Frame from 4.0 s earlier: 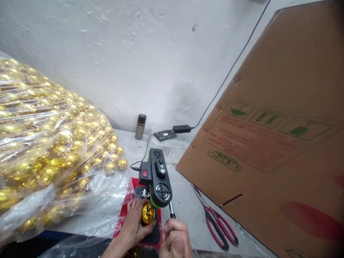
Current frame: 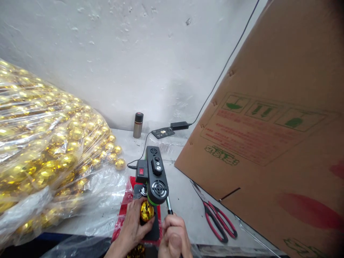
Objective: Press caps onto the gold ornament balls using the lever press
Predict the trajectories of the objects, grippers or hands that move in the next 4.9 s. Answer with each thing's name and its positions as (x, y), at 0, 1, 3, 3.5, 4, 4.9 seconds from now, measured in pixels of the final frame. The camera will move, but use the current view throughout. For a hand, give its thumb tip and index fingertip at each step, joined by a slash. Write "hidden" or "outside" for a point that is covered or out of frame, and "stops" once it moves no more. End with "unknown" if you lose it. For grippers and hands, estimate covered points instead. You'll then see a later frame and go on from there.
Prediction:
gold ornament ball: hidden hidden (118, 205) (137, 203) (146, 209) (148, 210)
left hand: (147, 217)/(145, 205) (147, 216)/(146, 201) (116, 198)/(120, 191) (138, 202)/(133, 192) (145, 215)/(142, 199) (150, 215)/(144, 200)
right hand: (175, 232)/(159, 243) (174, 232)/(159, 240) (176, 214)/(165, 231) (177, 216)/(164, 235) (177, 218)/(160, 234) (172, 230)/(159, 239)

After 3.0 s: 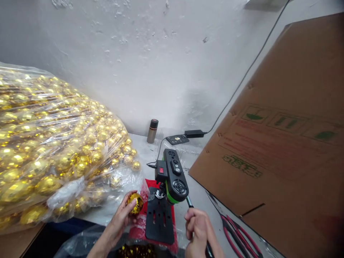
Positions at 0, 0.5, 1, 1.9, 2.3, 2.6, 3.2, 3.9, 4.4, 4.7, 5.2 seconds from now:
press lever with black grip: (192, 211) (194, 213) (193, 212) (189, 218) (189, 219) (189, 218) (184, 220) (191, 214) (191, 213) (195, 208) (194, 211)
gold ornament ball: (134, 204) (151, 206) (159, 214) (162, 215) (162, 215) (162, 215) (163, 215) hidden hidden hidden hidden
gold ornament ball: hidden (117, 182) (117, 182) (117, 182) (117, 182) (117, 182) (117, 182) (110, 185) (121, 183) (143, 209) (159, 207)
left hand: (133, 197)/(135, 191) (152, 205)/(147, 195) (158, 219)/(155, 203) (164, 220)/(158, 204) (164, 220)/(158, 204) (164, 220)/(158, 203) (164, 219)/(159, 203) (113, 183)/(116, 181) (123, 188)/(123, 185) (141, 203)/(142, 208) (160, 208)/(153, 199)
right hand: (197, 213)/(185, 230) (197, 216)/(184, 233) (198, 218)/(181, 232) (191, 232)/(177, 240) (190, 232)/(177, 240) (191, 233)/(177, 242) (186, 235)/(174, 242) (190, 222)/(183, 238) (193, 220)/(181, 235) (198, 207)/(187, 227) (194, 216)/(183, 230)

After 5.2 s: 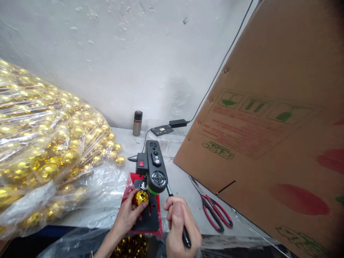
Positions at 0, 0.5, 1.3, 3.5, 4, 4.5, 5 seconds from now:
gold ornament ball: (141, 199) (143, 203) (146, 204) (140, 234) hidden hidden hidden
gold ornament ball: (120, 161) (120, 161) (120, 161) (120, 161) (126, 172) (131, 185) (138, 200)
left hand: (145, 199)/(140, 191) (144, 209)/(141, 194) (145, 212)/(146, 198) (135, 230)/(136, 210) unknown
right hand: (172, 204)/(162, 219) (176, 206)/(163, 226) (172, 215)/(158, 230) (174, 208)/(163, 227) unknown

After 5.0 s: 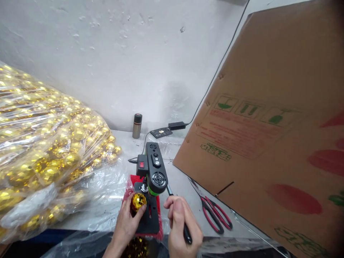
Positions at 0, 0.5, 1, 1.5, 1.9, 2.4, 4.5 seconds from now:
press lever with black grip: (173, 199) (172, 200) (170, 207) (170, 207) (170, 207) (169, 205) (171, 200)
gold ornament ball: (139, 203) (147, 206) (147, 206) (148, 207) (147, 207) (147, 205) hidden
left hand: (141, 202)/(135, 193) (146, 212)/(143, 199) (147, 214)/(146, 202) (146, 214)/(146, 200) (146, 214)/(145, 200) (146, 212)/(145, 196) unknown
right hand: (173, 202)/(165, 220) (175, 205)/(161, 221) (173, 220)/(160, 230) (172, 220)/(160, 231) (172, 221)/(159, 230) (170, 221)/(159, 228) (174, 204)/(163, 221)

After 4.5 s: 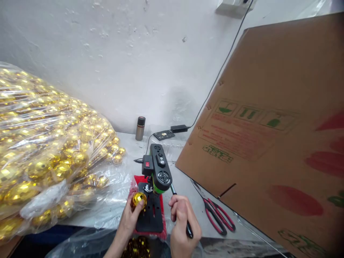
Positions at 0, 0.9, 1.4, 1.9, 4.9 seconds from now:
press lever with black grip: (176, 197) (176, 196) (174, 202) (174, 205) hidden
gold ornament ball: hidden (124, 166) (124, 166) (124, 166) (134, 195)
right hand: (178, 200)/(168, 217) (179, 202)/(166, 213) (178, 211)/(166, 225) (179, 217)/(164, 227) unknown

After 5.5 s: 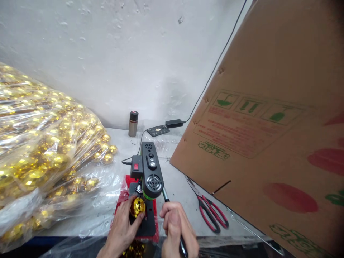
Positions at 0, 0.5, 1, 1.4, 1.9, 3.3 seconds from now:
left hand: (139, 210)/(135, 197) (144, 211)/(140, 198) (144, 213)/(142, 200) stops

